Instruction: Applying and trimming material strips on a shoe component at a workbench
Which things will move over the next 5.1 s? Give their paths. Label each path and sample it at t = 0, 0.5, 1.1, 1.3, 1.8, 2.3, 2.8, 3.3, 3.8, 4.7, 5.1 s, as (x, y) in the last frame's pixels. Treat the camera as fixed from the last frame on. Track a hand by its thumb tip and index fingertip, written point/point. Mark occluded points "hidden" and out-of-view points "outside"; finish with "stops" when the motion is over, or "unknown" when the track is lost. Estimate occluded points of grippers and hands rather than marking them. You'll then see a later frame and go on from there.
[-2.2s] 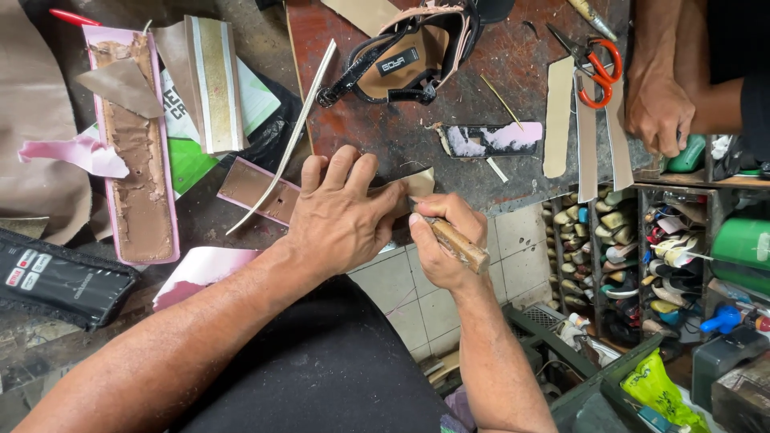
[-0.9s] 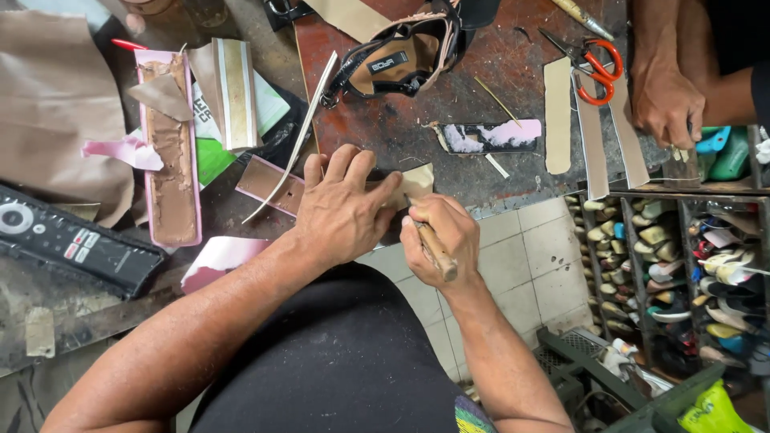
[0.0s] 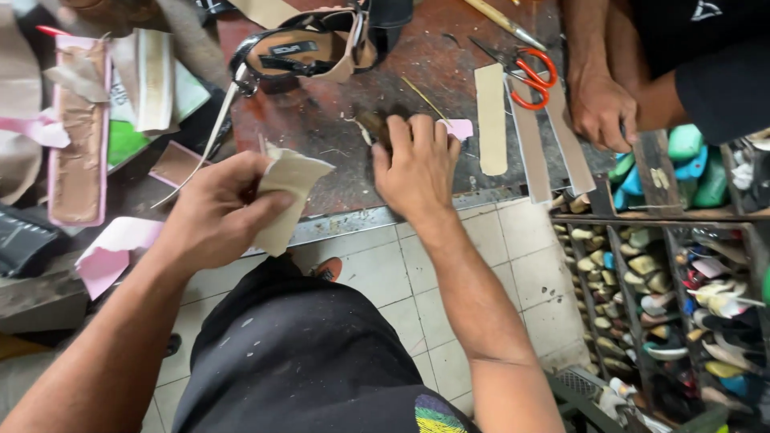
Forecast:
wooden-handled knife: (375, 126) (387, 136) (387, 136) (388, 137) (443, 71) stops
wide beige leather strip: (286, 192) (279, 176) (310, 191) (305, 190) (307, 189) (306, 182) (305, 176) (309, 182) (309, 178) (312, 184) (304, 214)
tiny narrow cream strip: (424, 161) (424, 161) (424, 161) (423, 160) (420, 157) (397, 163) (315, 172) hidden hidden hidden hidden
left hand: (288, 203)/(290, 183) (284, 187)/(274, 165) (308, 188)/(297, 184) (305, 183)/(306, 190) (295, 187)/(302, 186) (299, 180)/(301, 180) (314, 185)/(311, 187) (315, 185)/(314, 170) (309, 187)/(302, 165) (306, 198)/(302, 152) (308, 199)/(305, 151)
right hand: (378, 151)/(391, 122) (475, 179)/(483, 160) (448, 163)/(455, 142) (404, 154)/(404, 141) (424, 163)/(420, 153) (405, 168)/(399, 161) (312, 173)/(322, 182) (313, 177)/(326, 190) (316, 182)/(322, 182) (323, 185)/(314, 156) (318, 199)/(298, 181)

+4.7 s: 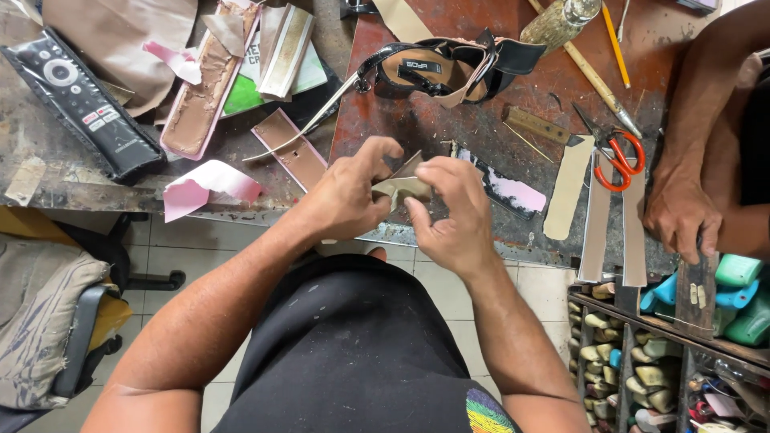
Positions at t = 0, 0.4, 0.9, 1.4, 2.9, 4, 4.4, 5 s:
wide beige leather strip: (397, 190) (377, 214) (372, 213) (379, 209) (394, 227) (397, 230) (401, 233) (404, 225)
left hand: (382, 200)/(396, 158) (384, 202)/(397, 157) (367, 199)/(402, 166) (374, 194)/(406, 174) (403, 184)/(418, 185) (404, 210)/(413, 217) stops
right hand: (409, 195)/(417, 168) (397, 206)/(388, 183) (398, 208)/(396, 207) (391, 216)/(400, 215) (409, 226)/(411, 232) (406, 225)/(414, 221) (419, 227)/(426, 229) (414, 226)/(421, 216)

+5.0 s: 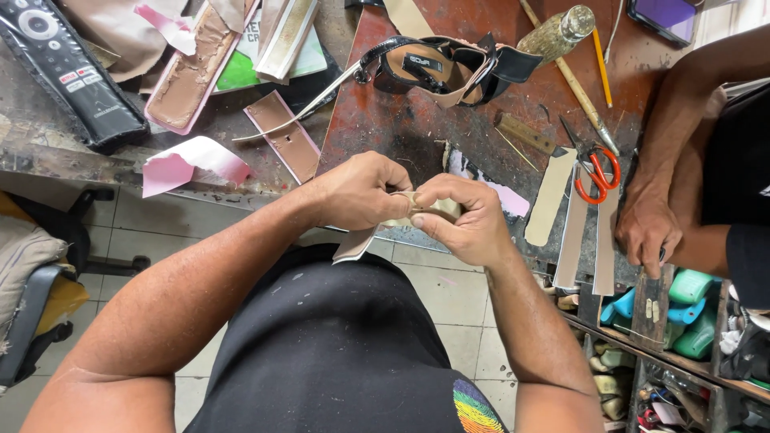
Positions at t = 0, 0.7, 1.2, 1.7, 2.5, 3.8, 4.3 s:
wide beige leather strip: (399, 216) (407, 218) (424, 216) (432, 234) (396, 228) (412, 236) (408, 246)
left hand: (404, 202)/(405, 211) (401, 215)/(406, 218) (395, 211)/(409, 215) (419, 227)/(424, 237) (396, 232)/(408, 216) (398, 245)/(404, 233) (388, 231)/(390, 243)
right hand: (410, 217)/(418, 208) (425, 214)/(442, 226) (430, 216)/(474, 213) (427, 236)/(463, 252) (432, 216)/(458, 181) (427, 234)/(441, 219) (413, 258)/(431, 244)

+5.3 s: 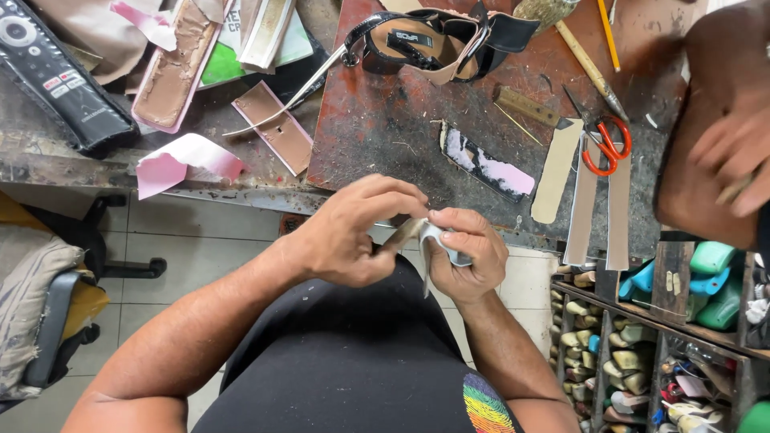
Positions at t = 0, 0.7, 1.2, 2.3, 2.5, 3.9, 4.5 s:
wide beige leather strip: (421, 235) (432, 211) (431, 197) (409, 207) (406, 208) (443, 215) (441, 213)
tiny narrow cream strip: hidden hidden hidden (437, 184) (437, 185) (450, 211) (448, 207)
left hand: (400, 238)/(427, 219) (414, 190)/(414, 202) (409, 179)/(409, 190) (427, 187)/(428, 183) (426, 189)/(426, 184) (423, 193)/(427, 202) (429, 191)/(426, 198)
right hand: (425, 227)/(440, 240) (433, 185)/(448, 208) (448, 168)/(455, 194) (453, 177)/(469, 156) (455, 178)/(468, 161) (458, 214)/(465, 227) (460, 214)/(461, 222)

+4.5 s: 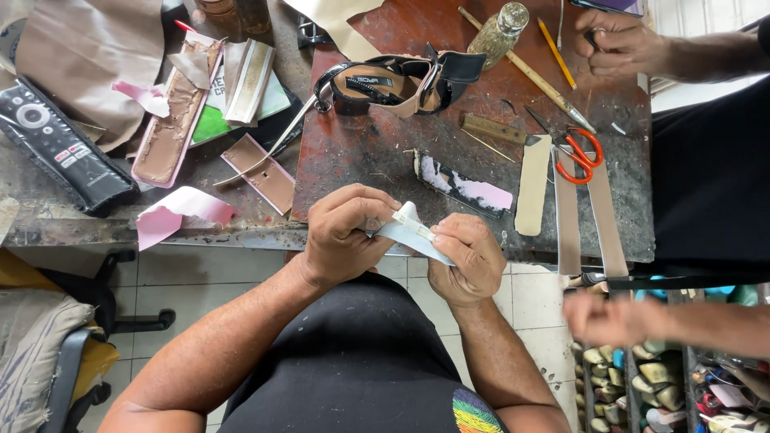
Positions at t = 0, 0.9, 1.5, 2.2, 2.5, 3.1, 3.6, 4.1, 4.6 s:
wide beige leather strip: (410, 233) (373, 244) (381, 237) (374, 244) (374, 248) (397, 176) (394, 202) (331, 181) (399, 206)
tiny narrow cream strip: (416, 227) (400, 226) (395, 221) (396, 226) (396, 232) (395, 212) (394, 195) hidden hidden
left hand: (398, 215)/(393, 221) (388, 233)/(387, 235) (389, 227)/(398, 215) (387, 232)/(397, 217) (390, 236)/(398, 223) (374, 172)/(389, 169) (372, 200)/(371, 201) (396, 198)/(385, 203) (388, 206)/(381, 198)
right hand: (429, 232)/(430, 240) (418, 216)/(421, 210) (415, 207)/(420, 199) (411, 219)/(429, 197) (408, 223)/(422, 204) (408, 202)/(431, 171) (408, 195)/(411, 188) (411, 194)/(416, 192) (414, 196)/(411, 197)

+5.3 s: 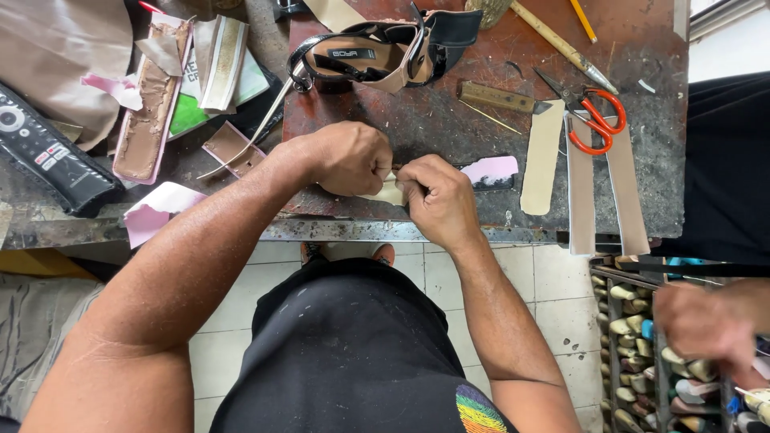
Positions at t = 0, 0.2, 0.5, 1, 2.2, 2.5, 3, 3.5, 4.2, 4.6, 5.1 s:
wide beige leather strip: (385, 191) (386, 192) (388, 188) (387, 189) (395, 229) (417, 232) (395, 232) (380, 233) (366, 235) (388, 222) (390, 218)
tiny narrow cream strip: hidden hidden (397, 175) (397, 178) hidden hidden (400, 223) (390, 224) (386, 219) hidden hidden
left hand: (374, 183)/(370, 183) (373, 183)/(367, 181) (370, 186)/(366, 184) (367, 186)/(363, 184) (376, 220)/(372, 233) (397, 232)/(387, 237) (388, 231)/(386, 213) (378, 232)/(382, 224) (377, 237)/(385, 224) (387, 222)/(382, 214) (372, 217)/(366, 211)
right hand: (401, 178)/(398, 183) (396, 182)/(392, 181) (388, 185)/(395, 163) (388, 187)/(402, 163) (420, 259)/(420, 268) (428, 229)/(440, 243) (421, 218)/(436, 192) (408, 218)/(428, 190) (407, 215)/(426, 194) (406, 209)/(430, 194) (403, 206)/(424, 188)

